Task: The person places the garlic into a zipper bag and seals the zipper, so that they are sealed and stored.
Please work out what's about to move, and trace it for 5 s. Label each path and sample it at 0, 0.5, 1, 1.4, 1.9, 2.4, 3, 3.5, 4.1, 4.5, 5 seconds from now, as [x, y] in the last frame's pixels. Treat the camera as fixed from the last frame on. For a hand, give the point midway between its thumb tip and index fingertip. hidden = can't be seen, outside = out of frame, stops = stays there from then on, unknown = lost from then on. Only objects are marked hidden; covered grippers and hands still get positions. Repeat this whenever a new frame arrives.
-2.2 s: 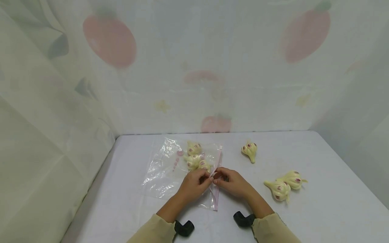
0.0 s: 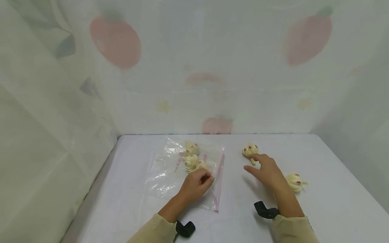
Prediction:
garlic bulb with purple marks: [281, 193] [282, 194] [274, 192] [256, 182] [252, 177] [241, 177] [228, 175] [222, 174] [219, 176] stops
right hand: [243, 162] [263, 180] [259, 181] [241, 173] [244, 178] [234, 179] [220, 176] [215, 175] [212, 177] stops

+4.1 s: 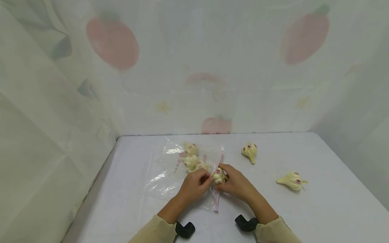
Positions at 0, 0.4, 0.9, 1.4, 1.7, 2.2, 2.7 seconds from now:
garlic bulb with purple marks: [219, 176] [218, 176] [218, 176] [216, 177] [216, 178] [215, 176] [205, 168]

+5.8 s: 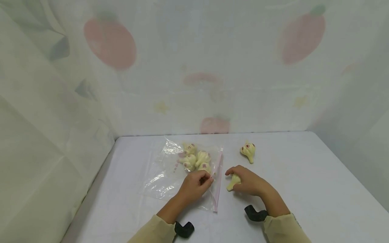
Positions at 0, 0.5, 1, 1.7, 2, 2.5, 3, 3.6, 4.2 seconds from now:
garlic bulb with purple marks: [236, 180] [235, 181] [234, 181] [233, 178] [232, 176] [230, 176] [230, 175] [224, 173] [219, 174]
right hand: [227, 183] [226, 183] [226, 183] [224, 180] [223, 177] [222, 176] [220, 176] [215, 172] [213, 175]

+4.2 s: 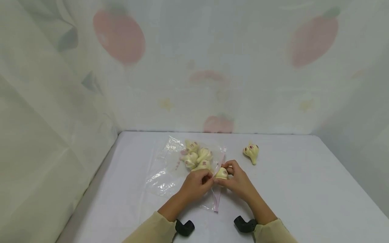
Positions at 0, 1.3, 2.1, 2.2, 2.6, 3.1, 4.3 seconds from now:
garlic bulb with purple marks: [222, 174] [211, 172] [208, 169] stops
right hand: [215, 175] [211, 177] [210, 177] [210, 177] [212, 175] [235, 160] [243, 160]

